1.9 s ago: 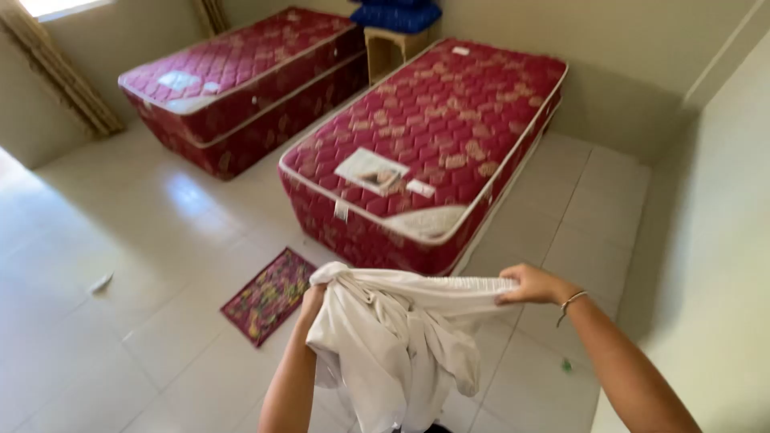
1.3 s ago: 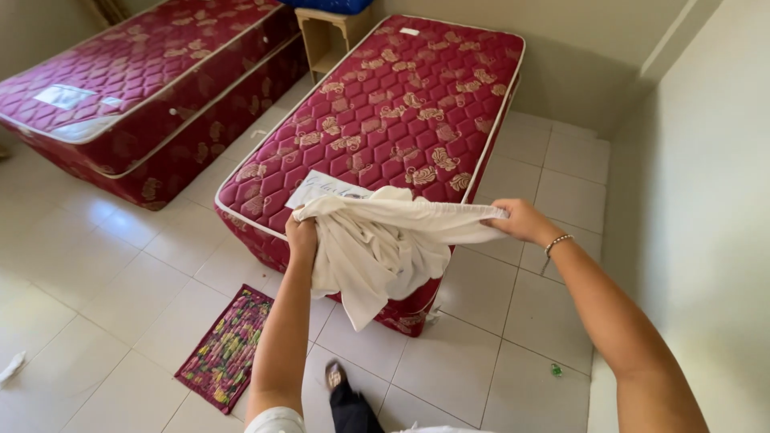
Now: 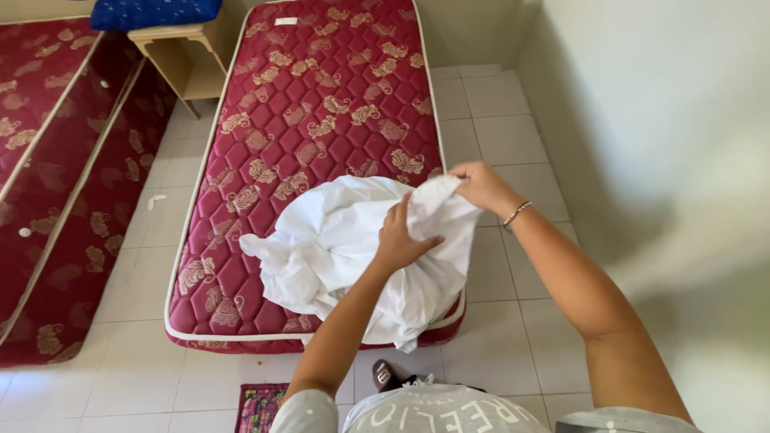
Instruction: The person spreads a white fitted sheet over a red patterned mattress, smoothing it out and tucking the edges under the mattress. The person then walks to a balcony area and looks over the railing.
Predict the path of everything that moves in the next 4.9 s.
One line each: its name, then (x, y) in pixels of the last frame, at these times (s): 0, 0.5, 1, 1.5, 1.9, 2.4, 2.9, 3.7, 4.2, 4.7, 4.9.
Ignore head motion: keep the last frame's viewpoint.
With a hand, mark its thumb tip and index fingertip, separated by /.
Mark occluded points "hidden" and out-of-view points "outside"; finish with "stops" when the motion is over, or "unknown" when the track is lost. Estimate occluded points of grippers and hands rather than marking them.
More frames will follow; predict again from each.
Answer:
white fitted sheet: (361, 253) (416, 286) (413, 306) (395, 289) (408, 284) (448, 247) (466, 218) (445, 148) (448, 33) (424, 17) outside
left hand: (432, 238)/(399, 194) (380, 224)/(377, 209) (389, 307)/(401, 288) (429, 331)/(428, 306) (443, 360)/(434, 342) (495, 218)/(494, 207) (480, 193)/(481, 173) (407, 96)/(410, 99) outside outside outside
right hand: (451, 190)/(443, 186) (573, 224)/(557, 214) (544, 274)/(531, 273) (514, 308)/(512, 302) (626, 295)/(605, 290) (646, 235)/(644, 220) (654, 168)/(651, 156) (510, 99)/(502, 108) (505, 2)/(495, 8) outside outside

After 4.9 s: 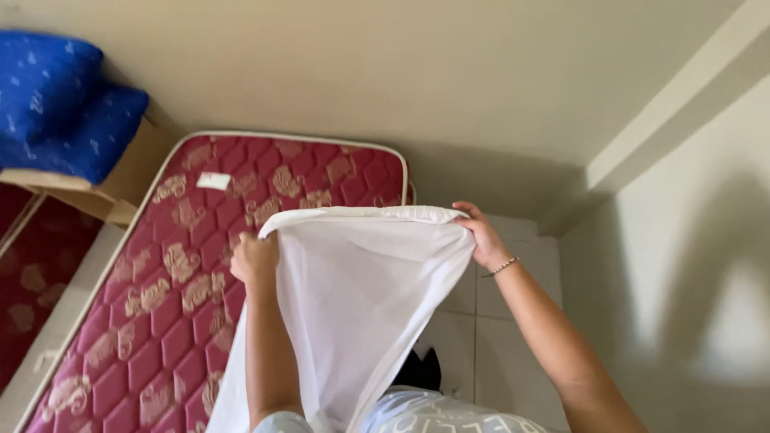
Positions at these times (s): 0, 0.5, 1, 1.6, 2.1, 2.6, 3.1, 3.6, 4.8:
white fitted sheet: (334, 313) (334, 207) (355, 200) (357, 212) (344, 223) (322, 276) (336, 277) (327, 278) (292, 308)
left hand: (275, 227)/(250, 241) (272, 109)/(263, 116) (303, 134)/(297, 134) (331, 142)/(320, 134) (301, 203)/(279, 192) (268, 286)/(252, 280) (303, 350)/(287, 354) outside outside
right hand: (456, 219)/(452, 202) (430, 129)/(418, 127) (403, 142)/(402, 140) (410, 173)/(408, 177) (414, 164)/(413, 168) (307, 220)/(297, 213) (301, 232)/(302, 230) (330, 237)/(302, 216) (190, 205)/(191, 205)

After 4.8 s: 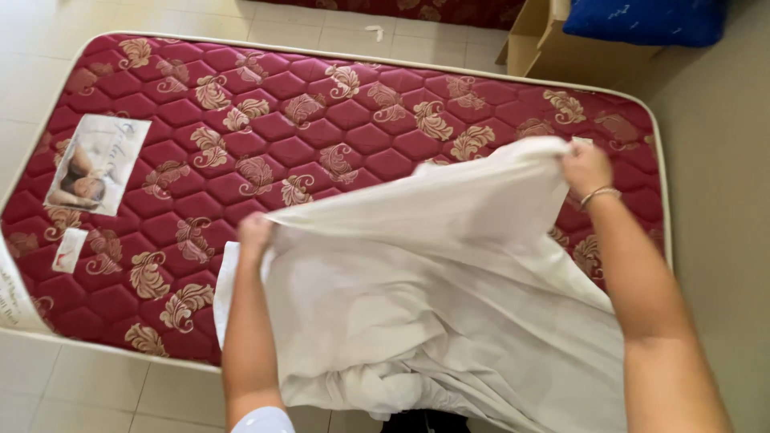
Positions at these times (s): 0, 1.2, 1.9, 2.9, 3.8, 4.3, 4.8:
white fitted sheet: (433, 283) (434, 362) (436, 352) (442, 265) (442, 265) (442, 265) hidden
left hand: (270, 218)/(273, 224) (364, 313)/(354, 317) (251, 280)/(239, 293) (326, 413)/(327, 390) outside outside outside
right hand: (560, 155)/(559, 155) outside/(644, 425) (632, 347)/(627, 335) (548, 366)/(573, 327) outside outside outside

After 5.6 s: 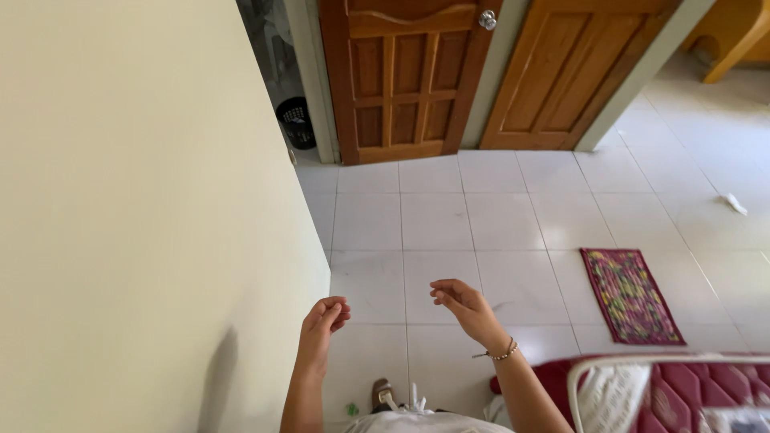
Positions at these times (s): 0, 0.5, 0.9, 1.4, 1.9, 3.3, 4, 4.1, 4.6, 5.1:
left hand: (335, 305)/(344, 302) (333, 205)/(340, 206) (342, 134)/(347, 135) (306, 93)/(309, 93) (245, 73)/(248, 73) (212, 34)/(217, 35) (217, 42)/(215, 40) (217, 39)/(212, 37) (196, 36)/(205, 42) (198, 56)/(200, 59)
right hand: (440, 294)/(432, 286) (418, 194)/(413, 196) (417, 121)/(412, 123) (365, 78)/(360, 81) (317, 55)/(313, 50) (267, 24)/(264, 27) (264, 31)/(262, 29) (262, 29)/(261, 26) (255, 27)/(257, 30) (250, 53)/(250, 49)

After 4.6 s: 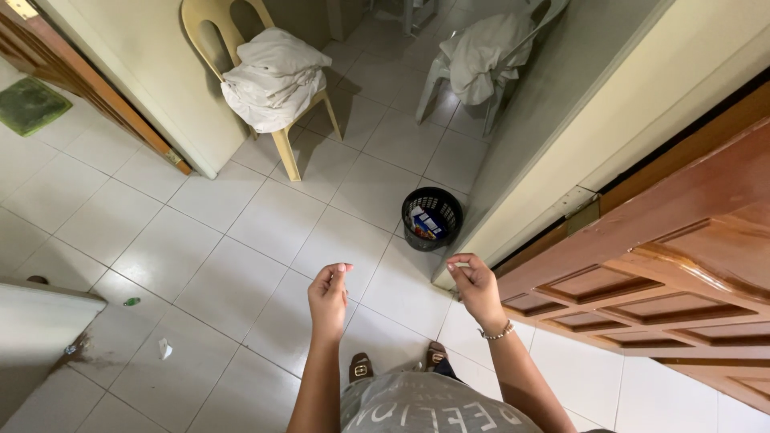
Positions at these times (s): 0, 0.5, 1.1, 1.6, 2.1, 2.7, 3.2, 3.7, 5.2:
left hand: (341, 265)/(352, 269) (330, 300)/(332, 301) (353, 309)/(353, 304) (331, 313)/(331, 306) (337, 318)/(342, 311) (337, 315)/(345, 307) (333, 316)/(341, 308) (329, 318)/(337, 312) (329, 320)/(337, 313)
right hand: (450, 266)/(449, 263) (421, 308)/(424, 297) (449, 321)/(455, 300) (408, 317)/(411, 300) (417, 317)/(420, 301) (418, 315)/(421, 303) (418, 311)/(420, 299) (418, 315)/(420, 304) (412, 318)/(413, 309)

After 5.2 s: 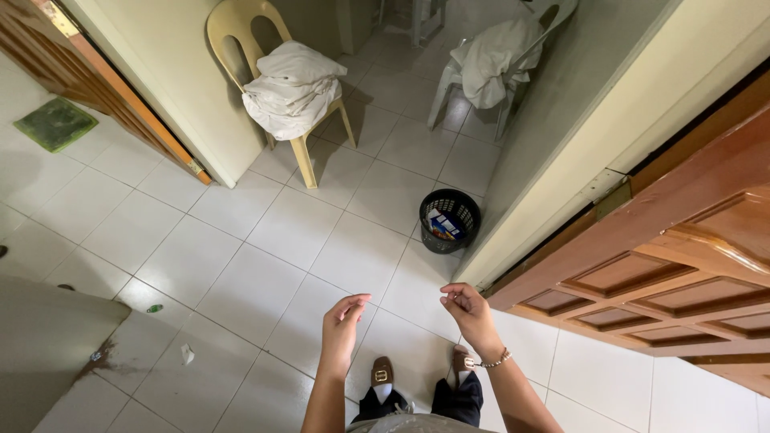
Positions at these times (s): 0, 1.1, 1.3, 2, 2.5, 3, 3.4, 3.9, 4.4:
left hand: (362, 304)/(369, 298) (361, 303)/(370, 298) (362, 303)/(370, 298) (358, 303)/(368, 299) (357, 303)/(366, 298) (356, 305)/(364, 300) (347, 306)/(354, 300) (344, 269)/(352, 264) (373, 274)/(381, 271)
right hand: (443, 301)/(443, 293) (441, 301)/(441, 294) (441, 302)/(442, 294) (439, 301)/(440, 293) (438, 301)/(438, 293) (436, 301)/(436, 293) (419, 293)/(419, 285) (423, 271)/(424, 262) (462, 296)/(463, 287)

